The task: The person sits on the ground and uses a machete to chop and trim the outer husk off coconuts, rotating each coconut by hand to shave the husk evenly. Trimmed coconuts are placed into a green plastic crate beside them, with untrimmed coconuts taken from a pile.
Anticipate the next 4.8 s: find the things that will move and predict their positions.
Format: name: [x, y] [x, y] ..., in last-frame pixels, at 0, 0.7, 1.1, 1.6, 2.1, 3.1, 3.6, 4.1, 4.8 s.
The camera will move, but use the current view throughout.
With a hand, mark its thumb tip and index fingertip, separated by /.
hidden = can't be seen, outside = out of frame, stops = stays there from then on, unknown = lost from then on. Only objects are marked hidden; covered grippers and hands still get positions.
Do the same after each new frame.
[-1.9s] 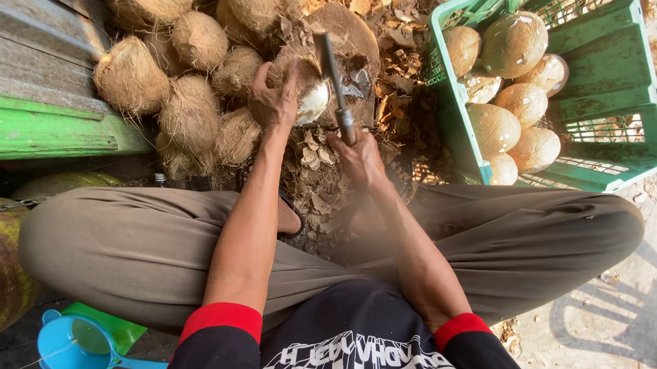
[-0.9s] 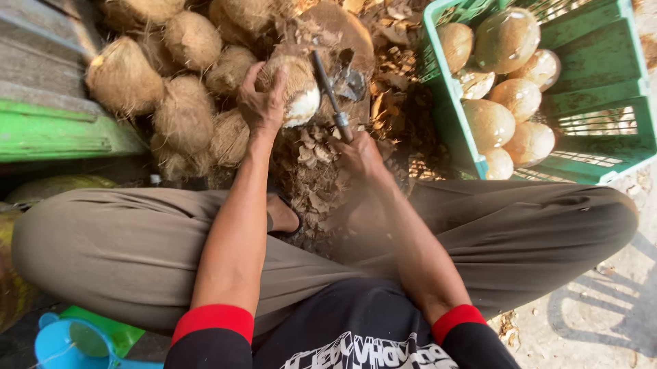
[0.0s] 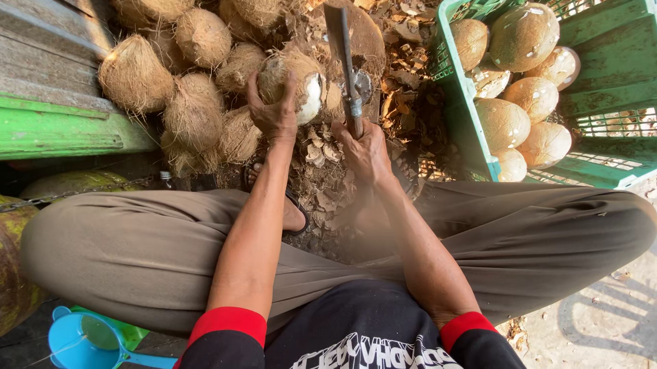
hatchet with wooden handle: [354, 105] [342, 117] [348, 109] [356, 119] [376, 94] [351, 112] [345, 131] [345, 154] [353, 119]
coconut with exposed white flesh: [294, 87] [290, 87] [280, 85] [270, 88] [295, 88] [266, 81] outside hidden hidden
broken coconut shell piece: hidden hidden hidden [330, 87] [347, 78] stops
left hand: [293, 76]/[258, 64] [291, 78]/[257, 66] [268, 65]/[257, 64] [258, 67]/[251, 69] [269, 63]/[275, 67] [225, 52]/[251, 44] outside outside [183, 82]/[161, 93]
right hand: [335, 124]/[351, 142] [336, 137]/[348, 153] [342, 134]/[366, 143] [364, 128]/[374, 134] [366, 112]/[379, 128] [346, 127]/[363, 142] [341, 147]/[346, 159] [338, 165]/[334, 167] [348, 137]/[362, 148]

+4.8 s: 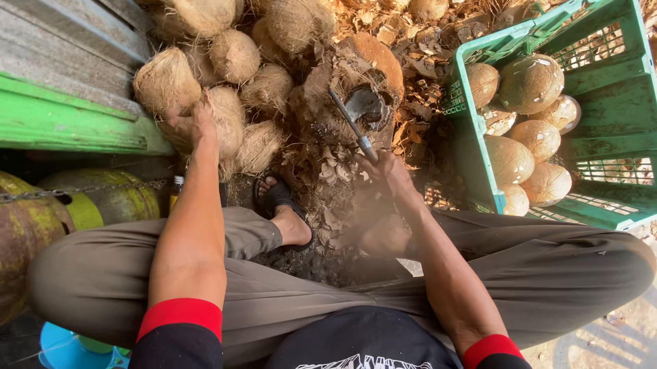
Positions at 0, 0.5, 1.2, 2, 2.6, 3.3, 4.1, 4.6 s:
hatchet with wooden handle: [363, 142] [423, 126] [427, 108] [419, 114] [394, 137] [372, 146] [402, 125] [366, 144]
brown hairy coconut: [220, 121] [220, 116] [275, 91] [337, 108] [337, 110] [329, 98] [330, 106] [325, 103]
broken coconut shell piece: [365, 106] [368, 81] hidden hidden hidden hidden hidden hidden
left hand: [206, 94]/[183, 101] [250, 126]/[194, 114] [296, 95]/[264, 59] [323, 74]/[317, 88] [327, 83]/[316, 93] [321, 80]/[293, 71] [320, 67]/[305, 79] [319, 71]/[309, 87]
right hand: [357, 159]/[370, 171] [417, 144]/[427, 157] [412, 125]/[419, 138] [394, 136]/[394, 148] [378, 156]/[382, 170] [356, 161]/[361, 167] [381, 132]/[381, 151] [352, 155]/[364, 154]

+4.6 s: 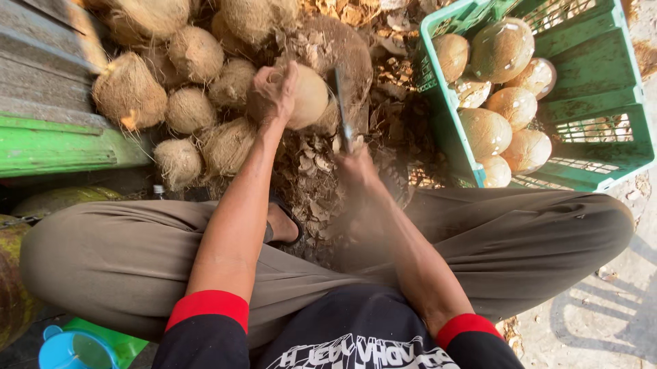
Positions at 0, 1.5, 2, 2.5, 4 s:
hatchet with wooden handle: [346, 131] [336, 80] [343, 100] [343, 100] [381, 122]
brown hairy coconut: [296, 95] [282, 96] [280, 91] [279, 93] [299, 100]
left hand: [289, 62]/[281, 79] [308, 97]/[280, 62] [306, 76]/[271, 60] [303, 91]/[264, 63] [295, 60]/[280, 76]
right hand: [333, 144]/[344, 142] [316, 120]/[317, 95] [352, 246]/[343, 237] outside [355, 133]/[358, 146]

